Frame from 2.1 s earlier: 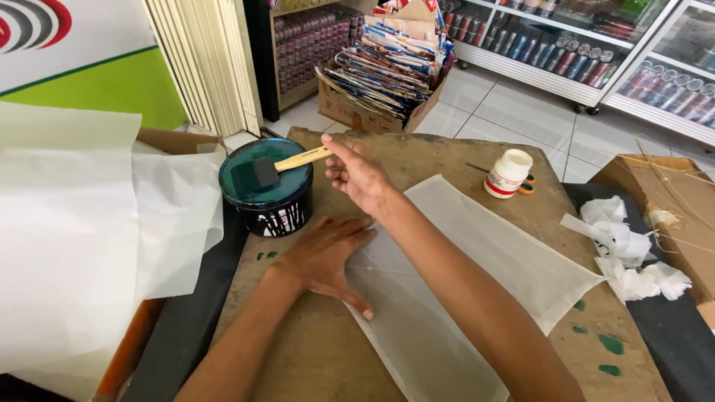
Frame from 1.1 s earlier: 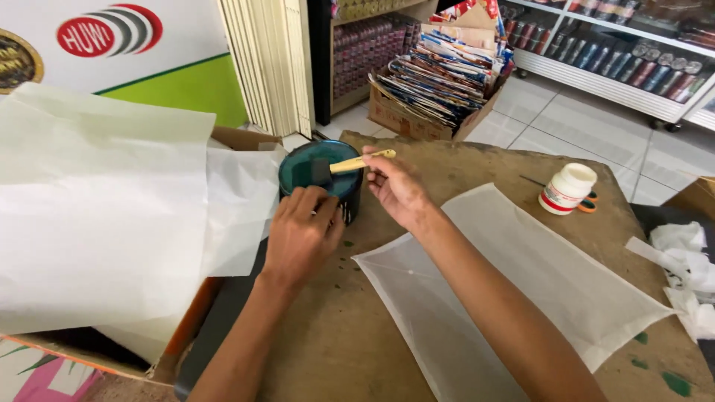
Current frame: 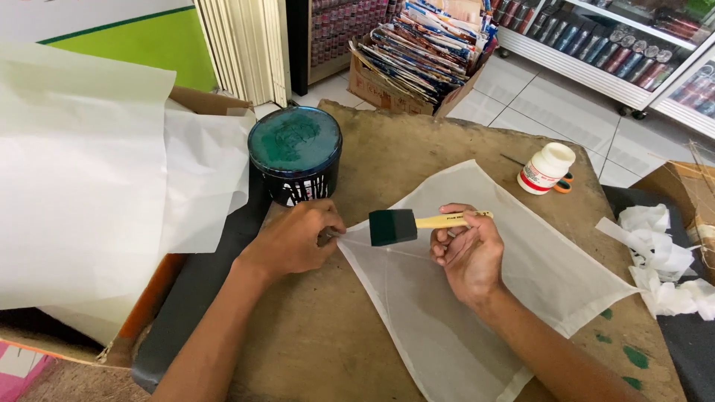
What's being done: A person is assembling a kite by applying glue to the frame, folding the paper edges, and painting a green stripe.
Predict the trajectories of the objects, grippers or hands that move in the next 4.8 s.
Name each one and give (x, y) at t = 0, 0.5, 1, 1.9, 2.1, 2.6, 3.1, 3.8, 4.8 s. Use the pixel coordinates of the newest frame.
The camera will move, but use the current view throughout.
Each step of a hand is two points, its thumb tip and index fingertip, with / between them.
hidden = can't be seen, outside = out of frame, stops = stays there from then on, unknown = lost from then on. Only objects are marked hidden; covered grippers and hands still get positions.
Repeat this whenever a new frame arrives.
foam brush with wooden handle: (427, 223) (415, 220) (397, 229) (385, 230) stops
left hand: (333, 243)/(340, 238) (330, 242)/(337, 240) (318, 242)/(321, 243) (306, 238)/(314, 247) (309, 237)/(315, 247) stops
right hand: (471, 212)/(447, 207) (455, 206)/(432, 204) (424, 219)/(407, 215) (409, 222)/(393, 222) (407, 222)/(392, 223) (405, 222)/(390, 223) (404, 223)/(390, 224) (401, 221)/(389, 225) (397, 224)/(388, 230)

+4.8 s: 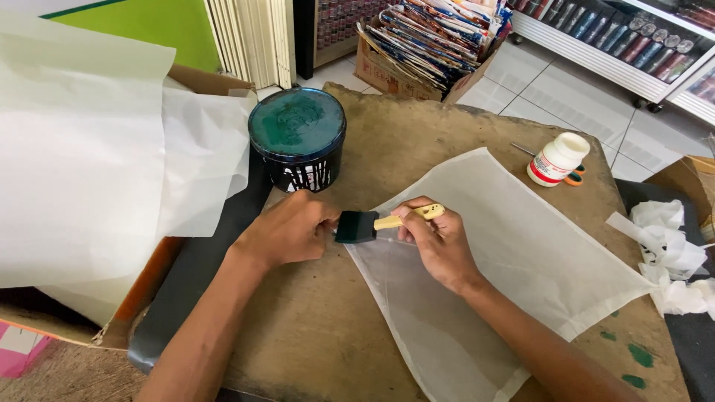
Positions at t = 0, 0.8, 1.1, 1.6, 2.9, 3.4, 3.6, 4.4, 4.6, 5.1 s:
foam brush with wooden handle: (387, 222) (395, 225) (407, 229) (430, 232) (423, 209) (399, 222) (395, 222) (391, 224) (391, 225) (413, 230)
left hand: (316, 224)/(314, 238) (318, 230)/(316, 239) (318, 232)/(313, 239) (330, 240)/(317, 242) stops
right hand: (403, 214)/(393, 219) (411, 217)/(401, 223) (424, 220)/(413, 228) (448, 223)/(436, 231) (450, 192)/(432, 197) (423, 201)/(405, 213) (418, 204)/(401, 215) (400, 224)/(395, 219) (399, 223)/(395, 219) (421, 227)/(417, 224)

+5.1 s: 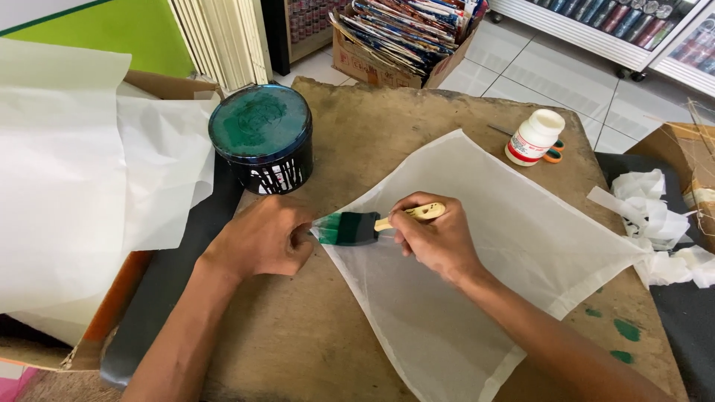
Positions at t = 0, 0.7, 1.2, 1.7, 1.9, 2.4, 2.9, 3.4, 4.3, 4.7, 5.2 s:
foam brush with wooden handle: (387, 223) (437, 229) (451, 234) (451, 236) (452, 235) (453, 236) (488, 241) (557, 254) (576, 258) (581, 257) (617, 260)
left hand: (297, 243)/(287, 243) (311, 242)/(292, 243) (345, 255)/(315, 234) (432, 309)/(451, 195) (431, 310)/(445, 189) (429, 312)/(443, 191) (430, 313)/(442, 195) (427, 312)/(444, 198) (562, 331)/(566, 217) (560, 330)/(557, 218) (553, 330)/(552, 222)
right hand: (394, 220)/(390, 217) (445, 227)/(441, 224) (459, 232)/(456, 230) (459, 233)/(454, 229) (460, 233)/(454, 228) (462, 234)/(458, 229) (497, 240)/(494, 236) (564, 250)/(560, 246) (586, 257)/(581, 250) (593, 256)/(586, 249) (625, 259)/(618, 252)

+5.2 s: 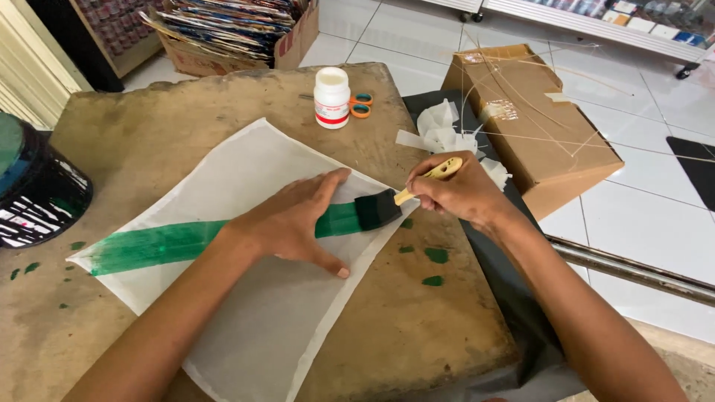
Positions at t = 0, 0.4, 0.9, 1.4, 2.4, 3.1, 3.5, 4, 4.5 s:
foam brush with wooden handle: (406, 194) (430, 188) (446, 181) (469, 150) (237, 169) outside outside outside outside
white diamond paper kite: (263, 237) (264, 235) (263, 236) (262, 234) (252, 240) (252, 240) (252, 240) (252, 238) (224, 241)
left hand: (349, 284)/(346, 177) (348, 284)/(346, 176) (345, 285)/(345, 180) (345, 282)/(347, 174) (124, 225)/(105, 209) outside outside (55, 260)/(68, 258) outside/(20, 225)
right hand: (412, 191)/(407, 187) (434, 180)/(431, 177) (446, 172)/(445, 167) (475, 140)/(471, 139) (276, 149)/(282, 144) outside/(34, 125) outside/(39, 129) (111, 210)/(104, 196) (21, 264)/(28, 224)

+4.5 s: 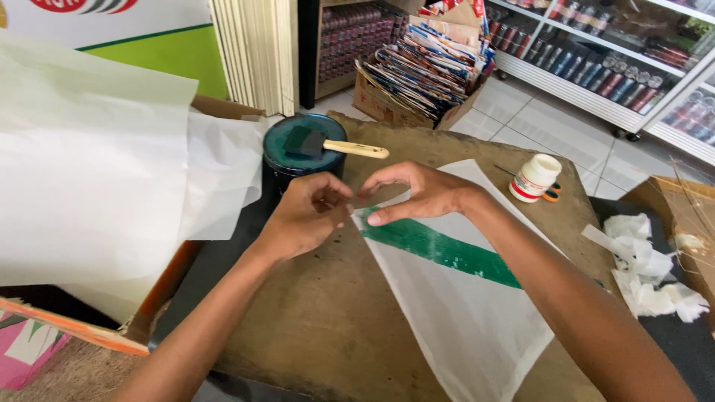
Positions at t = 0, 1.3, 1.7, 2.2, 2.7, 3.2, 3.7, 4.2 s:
white diamond paper kite: (475, 262) (370, 212) (312, 212) (284, 130) (279, 66) (299, 83) (313, 113) (243, 134)
large white paper sheets: (112, 165) (40, 176) (23, 176) (25, 190) (35, 194) (22, 210) (18, 230) (19, 230)
left hand: (345, 214)/(354, 199) (227, 127)/(238, 115) (182, 137)/(202, 137) (180, 188)/(207, 154) (154, 208)/(182, 167) (70, 213)/(54, 183) outside outside/(11, 217)
right hand: (367, 226)/(358, 200) (333, 62)/(320, 62) (287, 58)/(288, 61) (343, 18)/(346, 27) (374, 29)/(387, 36) (369, 32)/(372, 28) (369, 17)/(363, 18) (267, 6)/outside

